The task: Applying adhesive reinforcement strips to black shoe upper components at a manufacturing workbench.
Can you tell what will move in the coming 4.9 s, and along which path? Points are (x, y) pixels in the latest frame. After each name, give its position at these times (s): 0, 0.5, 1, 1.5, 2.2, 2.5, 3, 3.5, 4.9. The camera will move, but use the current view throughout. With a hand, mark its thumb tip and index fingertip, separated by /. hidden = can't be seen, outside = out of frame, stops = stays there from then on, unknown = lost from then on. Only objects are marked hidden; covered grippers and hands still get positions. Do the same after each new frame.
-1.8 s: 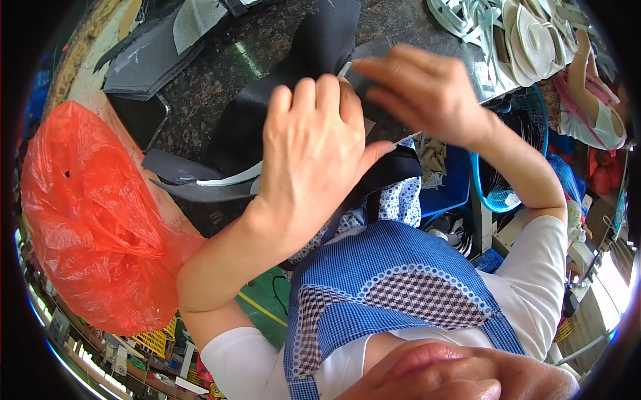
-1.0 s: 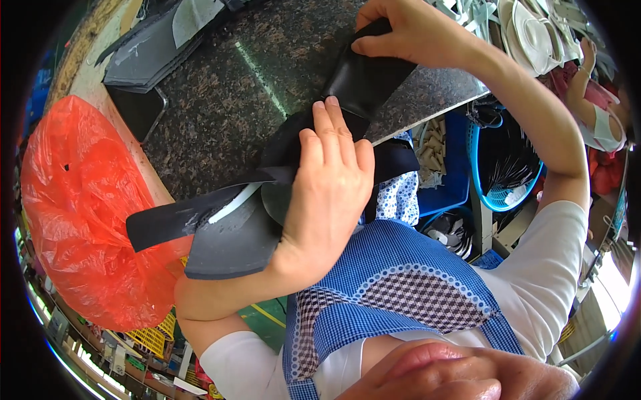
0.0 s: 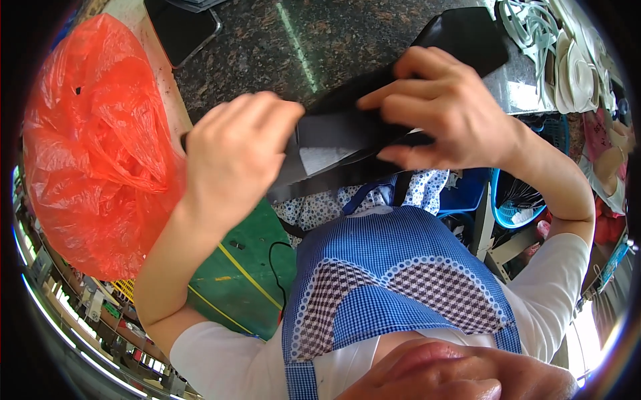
black shoe upper piece: (353, 118) (339, 135) (333, 139) (355, 158) (372, 161) stops
black shoe upper piece: outside outside outside outside (381, 48) (338, 77) (347, 91) (337, 97) (341, 70)
white reinforcement strip: hidden hidden hidden hidden hidden hidden (334, 127) (329, 118) (330, 88)
left hand: (290, 141)/(300, 119) (244, 147)/(262, 124) (240, 180)/(249, 141) outside (346, 75)/(360, 72) (347, 146)/(369, 133) (308, 181)/(315, 156) (310, 172)/(324, 150) (385, 130)/(398, 68)
right hand: (392, 156)/(383, 118) (360, 144)/(318, 116) (370, 160)/(341, 140) (372, 195)/(375, 184) unknown

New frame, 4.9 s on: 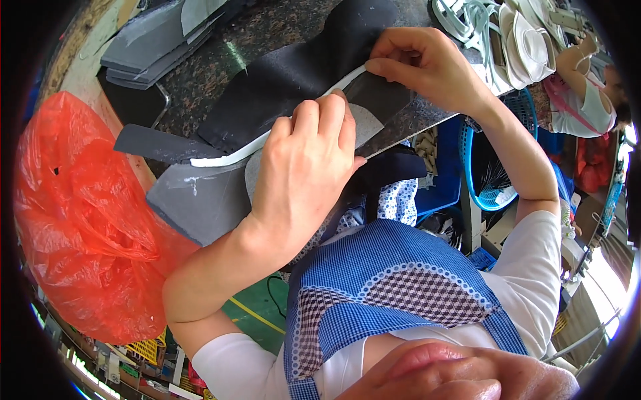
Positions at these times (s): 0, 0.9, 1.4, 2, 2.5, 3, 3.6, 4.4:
black shoe upper piece: (285, 115) (292, 100) (317, 134) (289, 140) (290, 143) (270, 155) (280, 170) (294, 153)
white reinforcement strip: (280, 133) (235, 155) hidden hidden hidden (255, 153) hidden hidden
left hand: (343, 159)/(339, 98) (370, 127)/(348, 71) (334, 141)/(325, 148) (315, 146)/(319, 153) (249, 167)/(269, 149) (225, 170)/(220, 156) (214, 202)/(223, 173) (280, 208)/(277, 160)
right hand: (371, 74)/(379, 68) (385, 98)/(373, 65) (382, 22)/(392, 58) (404, 118)/(377, 92) (353, 165)/(328, 145) (294, 133)/(286, 123) (309, 173)/(267, 159) (342, 161)/(332, 150)

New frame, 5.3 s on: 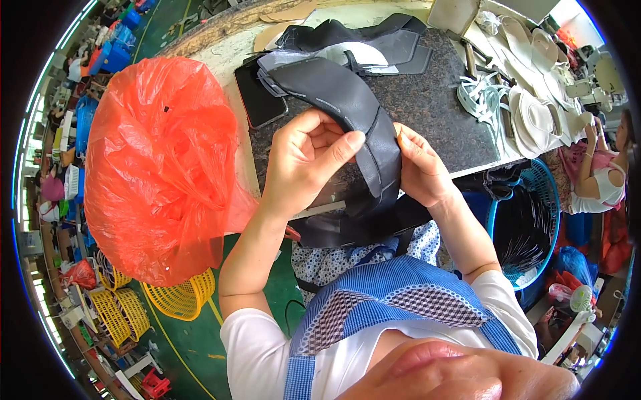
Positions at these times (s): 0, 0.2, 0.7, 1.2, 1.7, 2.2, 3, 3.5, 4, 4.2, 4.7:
black shoe upper piece: (377, 140) (376, 150) (378, 184) (353, 234) (373, 220) stops
black shoe upper piece: (351, 48) (351, 48) (351, 48) (351, 48) (367, 50) (370, 39) (363, 144) (354, 163) (350, 159) (351, 158) (355, 151)
white reinforcement strip: hidden hidden hidden hidden hidden (506, 88) (469, 129) (331, 185) (357, 171) (360, 165) (359, 161)
left hand: (359, 137)/(355, 125) (354, 129)/(352, 136) (332, 127)/(348, 162) (258, 79)/(265, 85) (331, 69)/(338, 47) (314, 47)/(319, 34) (321, 196)/(327, 178) (337, 241)/(333, 206) (332, 226)/(334, 193) (351, 226)/(343, 179) (371, 186)/(374, 162)
right hand: (402, 135)/(380, 130) (398, 146)/(376, 143) (404, 174)/(382, 165) (366, 261)/(369, 251) (473, 157)/(469, 151) (514, 76)/(503, 67) (485, 124)/(471, 132) (341, 181)/(350, 182) (375, 163)/(382, 158) (377, 154)/(387, 148) (400, 131)/(408, 120)

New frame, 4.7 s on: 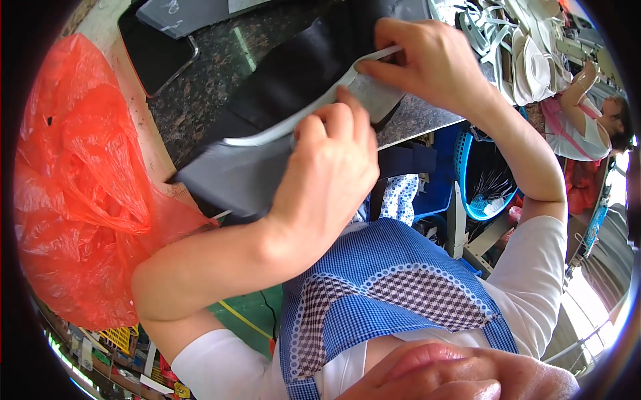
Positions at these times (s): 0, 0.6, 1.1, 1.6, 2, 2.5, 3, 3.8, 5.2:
black shoe upper piece: (311, 98) (316, 83) (335, 74) (333, 102) (323, 111) (316, 110) (312, 116) (291, 143) (299, 112)
white reinforcement strip: (316, 107) (280, 114) (334, 87) (364, 69) hidden hidden hidden hidden hidden
left hand: (336, 145)/(338, 109) (375, 134)/(372, 65) (330, 64)/(305, 18) (323, 126)/(323, 92) (356, 134)/(349, 133) (331, 130)/(331, 147) (271, 143)/(285, 125) (199, 187)/(219, 146) (358, 133)/(352, 112)
right hand: (374, 62)/(387, 46) (384, 57)/(396, 55) (398, 86)/(388, 52) outside/(400, 46) (402, 42)/(405, 52) (418, 99)/(399, 72) (362, 151)/(345, 131) (311, 166)/(264, 154) (431, 108)/(404, 87)

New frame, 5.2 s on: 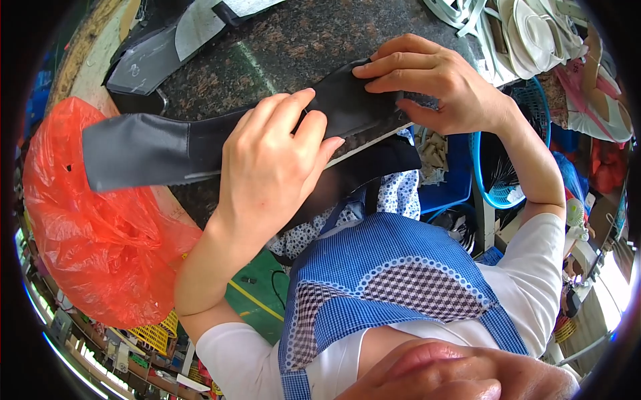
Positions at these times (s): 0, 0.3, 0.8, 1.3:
black shoe upper piece: (260, 135) (269, 128) (272, 129) (268, 136)
left hand: (327, 142)/(313, 123) (322, 137)/(305, 126) (329, 124)/(316, 89) (311, 129)/(323, 90)
right hand: (412, 99)/(371, 84) (393, 121)/(362, 86) (370, 70)/(358, 60) (395, 91)/(378, 84)

